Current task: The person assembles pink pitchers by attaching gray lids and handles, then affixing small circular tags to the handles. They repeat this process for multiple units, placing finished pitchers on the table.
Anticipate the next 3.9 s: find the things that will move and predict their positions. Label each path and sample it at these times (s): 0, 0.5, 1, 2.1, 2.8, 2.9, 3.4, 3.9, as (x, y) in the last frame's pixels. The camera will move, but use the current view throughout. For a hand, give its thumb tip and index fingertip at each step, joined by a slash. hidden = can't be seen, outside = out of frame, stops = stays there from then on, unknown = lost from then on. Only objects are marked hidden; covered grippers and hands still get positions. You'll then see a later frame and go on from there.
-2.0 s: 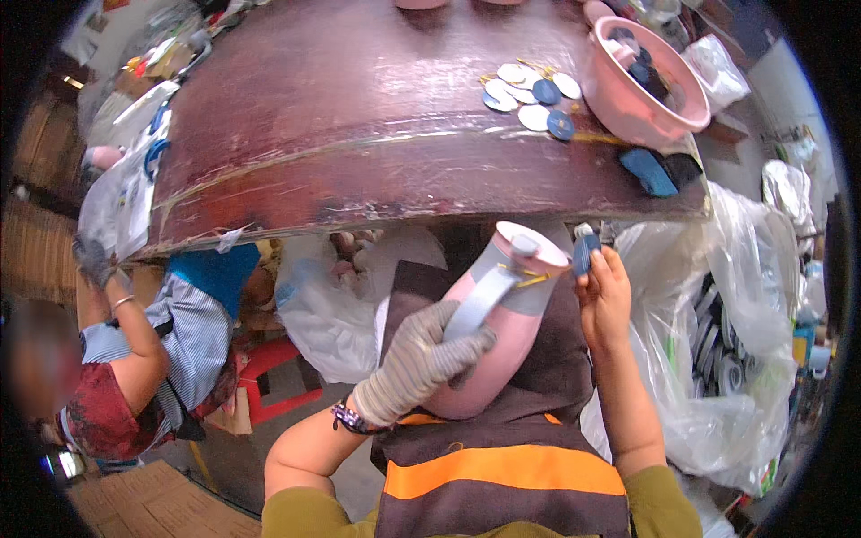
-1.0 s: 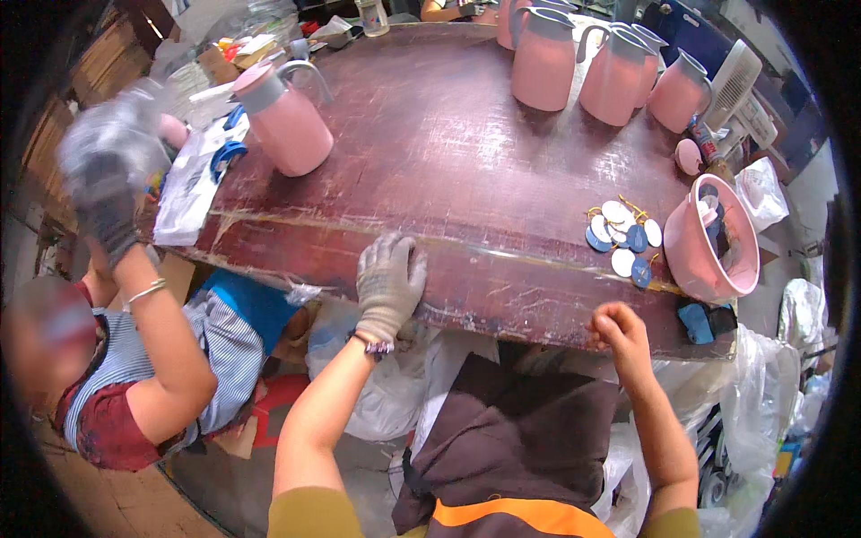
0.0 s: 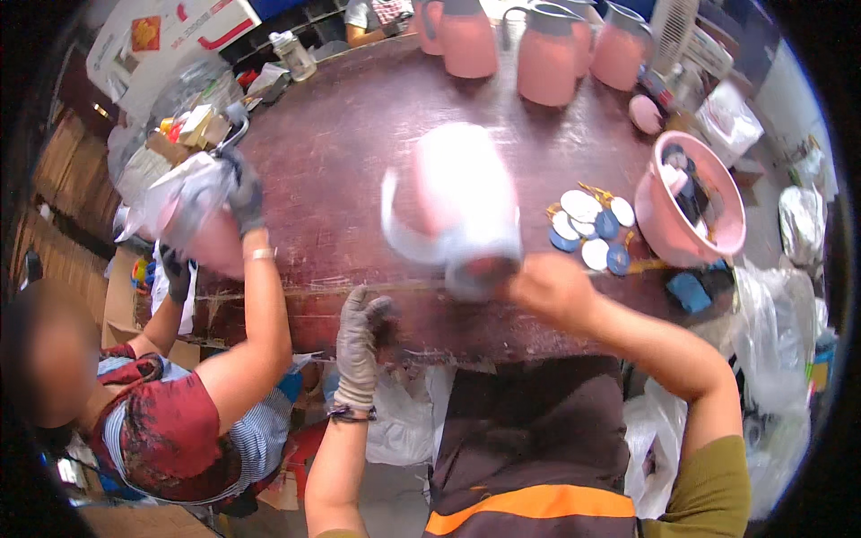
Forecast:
pink pitcher with gray handle: (465, 208) (550, 405) (578, 430) (577, 449) (568, 445) (568, 447) (566, 450) (560, 452)
round gray base cap: hidden hidden hidden (622, 427) (602, 422) (603, 423) (599, 433) (586, 433)
left hand: (374, 313)/(378, 297) (500, 429)/(491, 433) (543, 456)/(533, 457) (545, 485)/(539, 479) (550, 485)/(543, 480) (556, 486)/(549, 483) (546, 480)/(539, 480) (518, 459)/(512, 458)
right hand: (523, 301)/(515, 292) (741, 388)/(741, 385) (714, 375)/(727, 369) (614, 465)/(619, 445) (602, 455)/(601, 434) (600, 458)/(599, 437) (584, 442)/(571, 399) (594, 420)/(592, 389)

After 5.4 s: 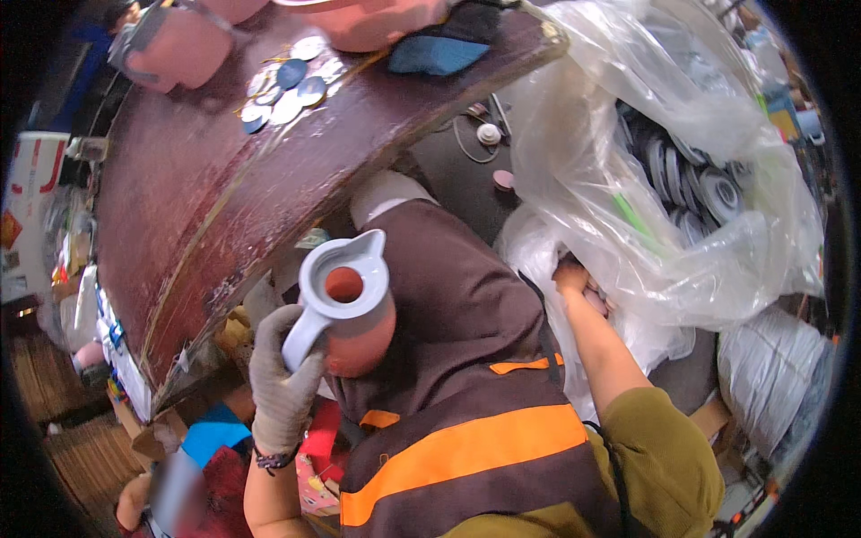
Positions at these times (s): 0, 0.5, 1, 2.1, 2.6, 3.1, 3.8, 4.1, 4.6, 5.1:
pink pitcher with gray handle: (350, 309) (358, 311) (341, 359) (314, 328) (311, 327) (329, 371) (278, 358) (270, 342) (281, 336) (294, 339)
pink pitcher lid: hidden (437, 286) (261, 418) (271, 331) (237, 358) (210, 452) (266, 280) (212, 294) (215, 294) (223, 298)
round blue and white tag: (311, 90) (311, 90) (311, 90) (311, 90) (311, 90) (311, 90) (311, 90) (311, 90) (321, 75) hidden
left hand: (317, 348)/(299, 315) (382, 364)/(370, 339) (326, 301)/(310, 276) (309, 335)/(308, 301) (280, 289)/(268, 272) (320, 295)/(321, 280) (333, 351)/(351, 327) (288, 334)/(313, 309) (275, 317)/(313, 295) (303, 328)/(298, 317)
right hand: (561, 265)/(573, 248) (451, 307)/(447, 226) (398, 417)/(365, 416) (389, 342)/(323, 296) (386, 371)/(334, 309) (400, 435)/(342, 412) (290, 265)/(280, 229) (311, 141)/(320, 131) (331, 68)/(334, 59) (351, 288)/(342, 286)

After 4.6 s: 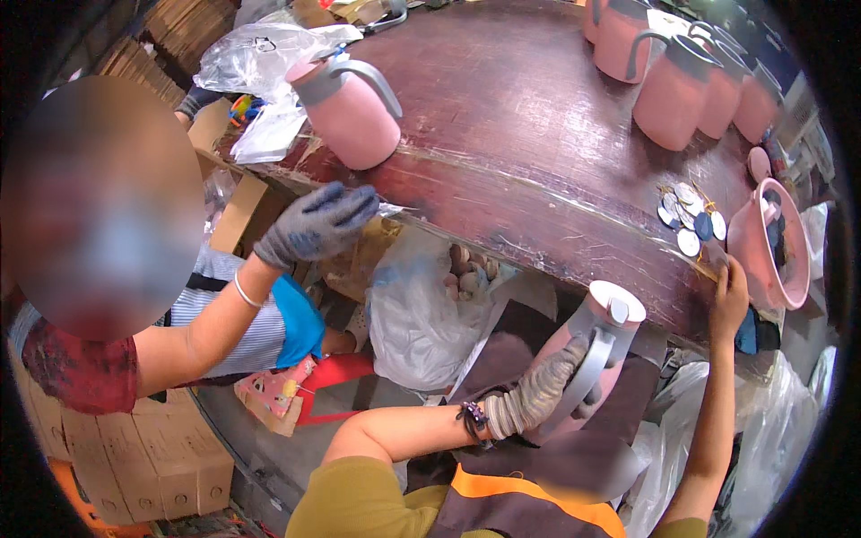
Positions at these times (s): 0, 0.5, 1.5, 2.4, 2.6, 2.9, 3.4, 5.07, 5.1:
pink pitcher with gray handle: (581, 366) (582, 373) (590, 361) (543, 241) (512, 210) (476, 130) (420, 58) stops
pink pitcher with gray handle: (673, 94) (673, 94) (673, 94) (673, 94) (673, 94) (673, 94) (673, 94) (591, 376) (592, 374)
pink pitcher lid: (616, 301) (614, 315) (626, 319) (570, 143) (490, 95) (460, 40) (397, 7) stops
round blue and white tag: (714, 254) hidden hidden (550, 259) (485, 155) (470, 126) (387, 52) hidden hidden
left hand: (579, 343)/(606, 363) (580, 371)/(579, 358) (585, 391)/(588, 369) (542, 286)/(532, 245) (471, 176)/(481, 154) (470, 141)/(462, 120) (460, 191)/(449, 175) (571, 377)/(568, 359) (569, 377)/(567, 359)
right hand: (724, 265)/(726, 259) (618, 385)/(615, 376) (603, 387)/(602, 370) (634, 385)/(624, 381) (632, 390)/(621, 386) (632, 382)/(622, 380) (680, 209)/(683, 192) (678, 492)/(687, 491) (679, 493)/(688, 491)

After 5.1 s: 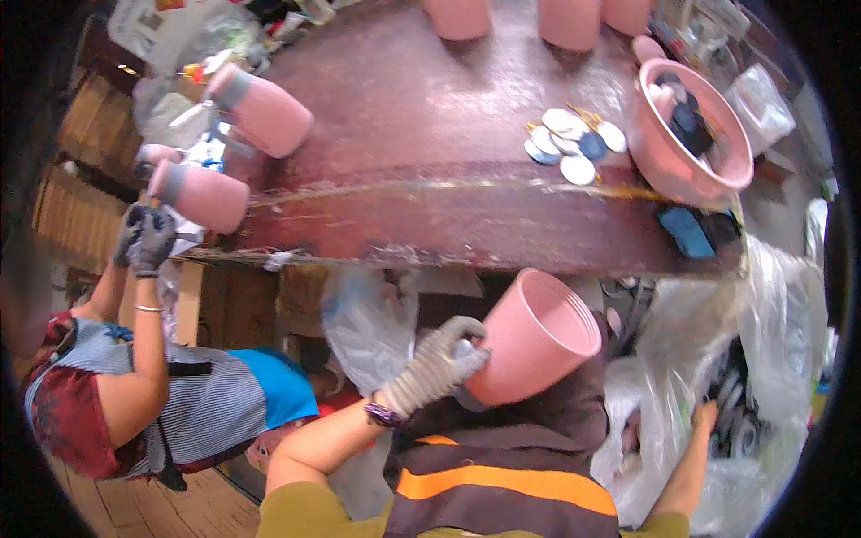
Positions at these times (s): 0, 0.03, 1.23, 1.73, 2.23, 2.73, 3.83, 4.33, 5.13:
pink pitcher with gray handle: (529, 342) (528, 340) (531, 346) (531, 379) (526, 384) (519, 386) (550, 376) (513, 376) (490, 417)
round gray base cap: hidden hidden (732, 399) (576, 353) (577, 362) (586, 399) hidden hidden hidden
pink pitcher lid: hidden hidden hidden hidden hidden hidden hidden (580, 383) (503, 455)
left hand: (486, 355)/(480, 338) (485, 356)/(480, 338) (487, 369)/(481, 349) (492, 405)/(487, 391) (505, 450)/(511, 417) (448, 415)/(445, 420) (496, 405)/(496, 380) (513, 435)/(518, 404) (538, 359)/(541, 342)
right hand: (699, 409)/(709, 404) (700, 410)/(710, 404) (724, 402)/(726, 403) (572, 415)/(580, 387) (576, 414)/(577, 387) (583, 418)/(593, 374) (612, 430)/(624, 416) (551, 436)/(588, 367) (511, 483)/(484, 481)

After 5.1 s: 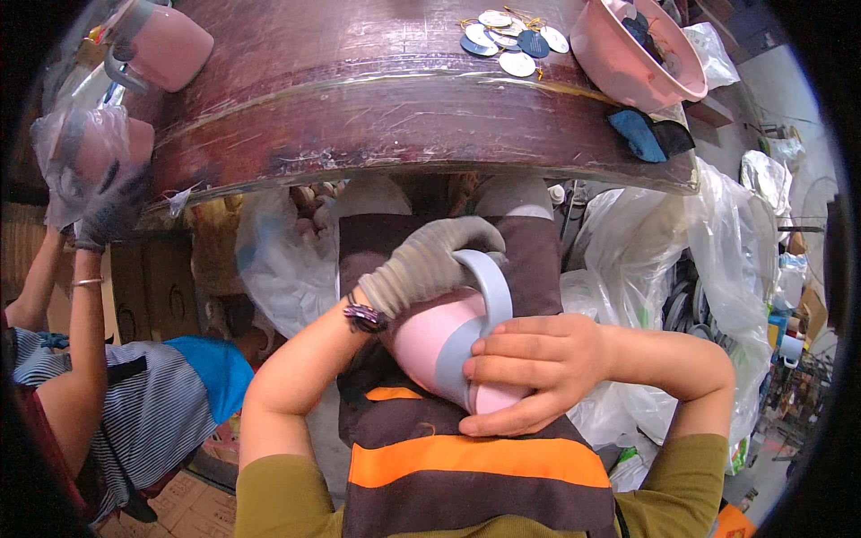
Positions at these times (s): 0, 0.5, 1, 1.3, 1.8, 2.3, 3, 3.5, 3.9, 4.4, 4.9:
pink pitcher with gray handle: (451, 343) (466, 283) (453, 304) (453, 253) (428, 225) (432, 240) (444, 237) (444, 237) (444, 237) (441, 237) (448, 234)
pink pitcher lid: (503, 383) (545, 254) (532, 243) (485, 172) (410, 134) (417, 148) (457, 139) (457, 139) (457, 139) (453, 140) (462, 136)
round blue and white tag: (517, 63) (517, 63) (517, 63) (517, 63) (512, 149) (503, 219) (406, 239) (426, 264) (441, 282) (458, 303) (416, 244)
left hand: (497, 265)/(498, 246) (464, 278)/(459, 244) (468, 332)/(464, 313) (470, 308)/(479, 302) (390, 229)/(431, 235) (426, 248)/(437, 241) (387, 249)/(376, 244) (448, 282)/(441, 250) (444, 263)/(440, 240) (401, 235)/(412, 226) (425, 248)/(436, 240)
right hand: (503, 418)/(472, 422) (534, 278)/(531, 211) (520, 286)/(508, 222) (520, 135)/(505, 113) (533, 172)/(536, 152) (493, 229)/(490, 218) (553, 259)/(515, 250) (455, 273)/(435, 225) (450, 275)/(446, 227) (498, 301)/(470, 251) (488, 332)/(484, 215)

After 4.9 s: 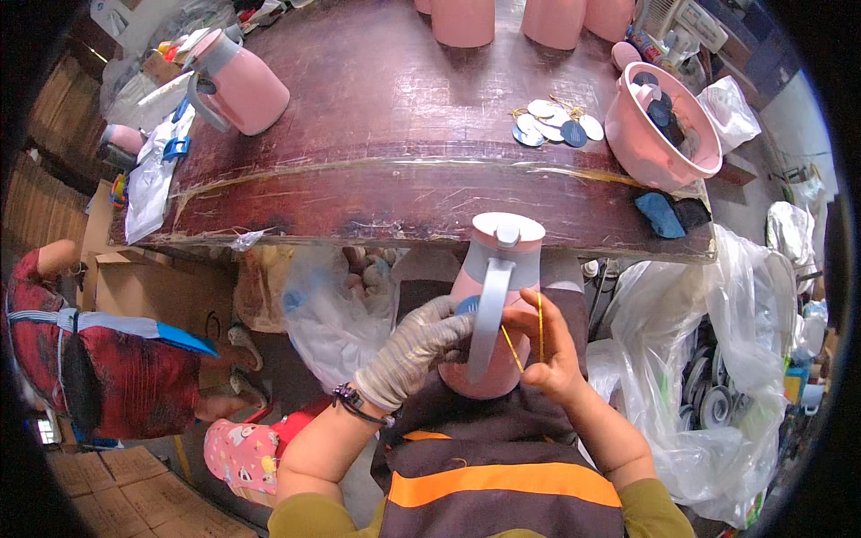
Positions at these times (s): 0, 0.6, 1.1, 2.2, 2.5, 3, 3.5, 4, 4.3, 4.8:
pink pitcher with gray handle: (491, 307) (491, 307) (491, 307) (491, 307) (491, 307) (484, 328) (291, 145) (229, 117) stops
pink pitcher with gray handle: (553, 22) (553, 22) (553, 22) (553, 22) (553, 22) (553, 22) (553, 22) (553, 22) (553, 22) outside
pink pitcher lid: (509, 229) (509, 229) (509, 229) (509, 229) (509, 229) (499, 246) (268, 81) (187, 81) stops
round blue and white tag: (468, 311) (502, 315) (486, 297) (490, 306) (513, 290) (528, 327) (309, 145) (224, 90) stops
left hand: (475, 314)/(483, 309) (483, 342)/(496, 315) (476, 296)/(479, 279) (466, 288)/(466, 281) (488, 308)/(494, 302) (466, 323)/(469, 313) (319, 193)/(304, 172) (305, 193)/(289, 183) (305, 197)/(291, 184) (304, 201)/(288, 187)
right hand: (521, 384)/(524, 290) (498, 335)/(506, 280) (498, 314)/(499, 296) (502, 328)/(510, 312) (524, 303)/(525, 291) (539, 337)/(539, 331) (549, 330)/(543, 328) (539, 175)/(536, 184) (498, 11)/outside (465, 17)/(466, 9)

